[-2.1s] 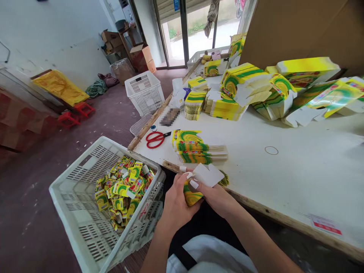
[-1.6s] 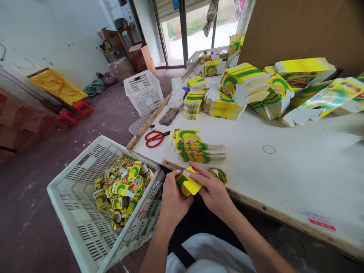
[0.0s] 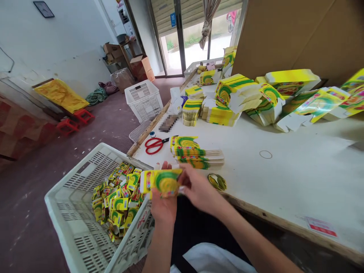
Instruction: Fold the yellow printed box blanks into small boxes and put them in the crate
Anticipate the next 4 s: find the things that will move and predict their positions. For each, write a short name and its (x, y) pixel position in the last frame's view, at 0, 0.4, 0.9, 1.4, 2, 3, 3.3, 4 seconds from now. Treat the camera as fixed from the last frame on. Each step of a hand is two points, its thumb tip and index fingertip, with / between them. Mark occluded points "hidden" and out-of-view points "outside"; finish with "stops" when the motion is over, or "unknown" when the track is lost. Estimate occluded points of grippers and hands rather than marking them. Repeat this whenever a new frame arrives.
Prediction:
yellow printed box blank: (164, 183) (169, 184) (179, 180) (192, 192) (184, 190) hidden hidden hidden
yellow printed box blank: (188, 143) (188, 143) (188, 143) (188, 143) (188, 143) (188, 143) (183, 147) (173, 186)
left hand: (152, 186)/(160, 171) (157, 185)/(164, 180) (176, 196)/(154, 171) (198, 202)/(187, 181) (185, 199)/(178, 181) (158, 182)/(161, 180) (162, 183)/(167, 176) (166, 182)/(165, 179)
right hand: (184, 186)/(176, 166) (178, 196)/(173, 186) (193, 183)/(182, 189) (185, 185)/(179, 174) (194, 193)/(180, 176) (197, 149)/(192, 139) (195, 158)/(190, 141) (184, 188)/(178, 184)

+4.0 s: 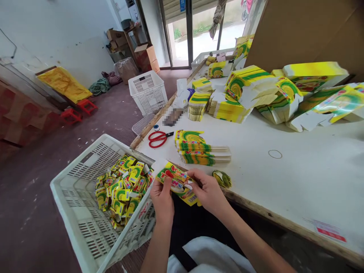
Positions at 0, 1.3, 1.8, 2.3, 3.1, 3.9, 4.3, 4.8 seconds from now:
yellow printed box blank: (176, 181) (186, 188) (188, 187) hidden hidden hidden hidden hidden
yellow printed box blank: (193, 137) (193, 137) (193, 137) (193, 137) (159, 188) (183, 179) (191, 186) (195, 192)
left hand: (170, 176)/(168, 173) (191, 191)/(183, 169) (190, 197)/(184, 177) (134, 177)/(147, 171) (151, 180)/(164, 177) (191, 195)/(173, 167) (196, 195)/(183, 174) (192, 200)/(192, 183)
right hand: (187, 183)/(181, 179) (195, 189)/(179, 176) (197, 193)/(187, 190) (201, 147)/(198, 133) (177, 213)/(173, 186) (197, 183)/(185, 188) (194, 179)/(182, 174) (192, 188)/(182, 170)

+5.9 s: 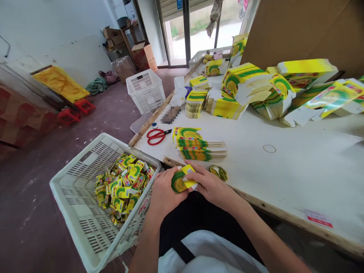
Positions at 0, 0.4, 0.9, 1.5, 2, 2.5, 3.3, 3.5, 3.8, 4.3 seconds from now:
yellow printed box blank: (184, 180) (181, 176) (138, 174) hidden hidden hidden hidden hidden hidden hidden
yellow printed box blank: (191, 133) (191, 133) (190, 133) (155, 181) (170, 181) (180, 163) (191, 183) (184, 186) (183, 181) (188, 177)
left hand: (184, 188)/(180, 170) (181, 183)/(172, 167) (155, 170)/(153, 171) (144, 174)/(158, 172) (165, 170)/(164, 171) (158, 181)/(141, 171) (191, 190)/(188, 176) (187, 187)/(183, 171) (184, 190)/(179, 172) (189, 189)/(185, 171)
right hand: (194, 184)/(182, 183) (182, 184)/(183, 158) (201, 139)/(195, 131) (167, 203)/(167, 180) (180, 185)/(176, 183) (197, 170)/(187, 172) (184, 183)/(178, 166) (191, 186)/(175, 173) (194, 184)/(183, 163) (194, 185)/(187, 178)

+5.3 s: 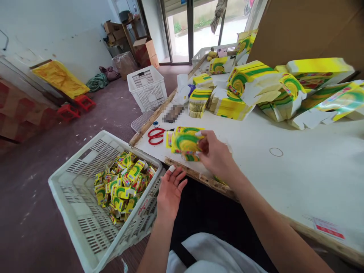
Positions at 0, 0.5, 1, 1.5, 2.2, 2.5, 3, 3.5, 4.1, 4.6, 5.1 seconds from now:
yellow printed box blank: (185, 143) (166, 185) (176, 182) (191, 177) (197, 189) (190, 191) (192, 186) (139, 171) hidden hidden hidden
yellow printed box blank: hidden (193, 133) (193, 133) (193, 133) (193, 133) (193, 133) (193, 133) (193, 133) (175, 158) (172, 182) (180, 179)
left hand: (163, 173)/(174, 169) (146, 180)/(167, 176) unknown
right hand: (199, 154)/(195, 138) (176, 210)/(173, 186) (179, 196)/(177, 188) (202, 179)/(189, 182) (192, 183)/(184, 169) (194, 188)/(178, 176) (201, 193)/(187, 191) (200, 150)/(198, 131) (192, 169)/(189, 154) (183, 195)/(182, 185) (192, 182)/(187, 181)

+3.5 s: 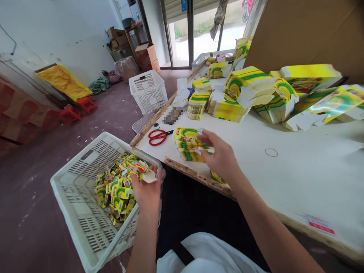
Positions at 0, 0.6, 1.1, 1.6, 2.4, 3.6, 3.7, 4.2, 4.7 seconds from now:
yellow printed box blank: (191, 134) (174, 157) (171, 180) (179, 177) (194, 187) (186, 185) (184, 183) hidden hidden
yellow printed box blank: hidden (191, 135) (191, 135) (191, 135) (191, 135) (191, 135) (191, 135) (191, 134) (181, 146)
left hand: (133, 171)/(146, 167) (162, 175)/(168, 166) (170, 180)/(172, 176) (159, 174)/(158, 170) (197, 196)/(190, 175) (188, 193)/(182, 177) (188, 192)/(181, 176) (143, 171)/(154, 171) (163, 177)/(169, 167)
right hand: (198, 150)/(196, 131) (190, 168)/(187, 153) (182, 192)/(180, 183) (190, 180)/(186, 179) (188, 184)/(181, 174) (197, 189)/(188, 184) (195, 188)/(184, 181) (202, 142)/(200, 130) (196, 158)/(193, 142)

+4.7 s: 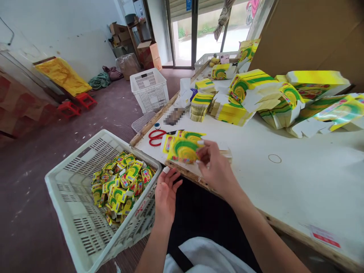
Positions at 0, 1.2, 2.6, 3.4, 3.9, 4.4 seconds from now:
yellow printed box blank: (183, 149) (191, 184) (184, 187) (138, 174) hidden hidden
yellow printed box blank: hidden (194, 139) (194, 139) (194, 139) (192, 136) (160, 186)
left hand: (164, 182)/(169, 171) (195, 196)/(183, 175) (184, 197)/(180, 178) (132, 175)/(142, 170) (171, 175)/(173, 175) (149, 180)/(168, 172)
right hand: (198, 163)/(196, 146) (195, 183)/(204, 159) (195, 193)/(180, 181) (194, 159)/(194, 141) (204, 147)/(201, 134) (177, 204)/(179, 186)

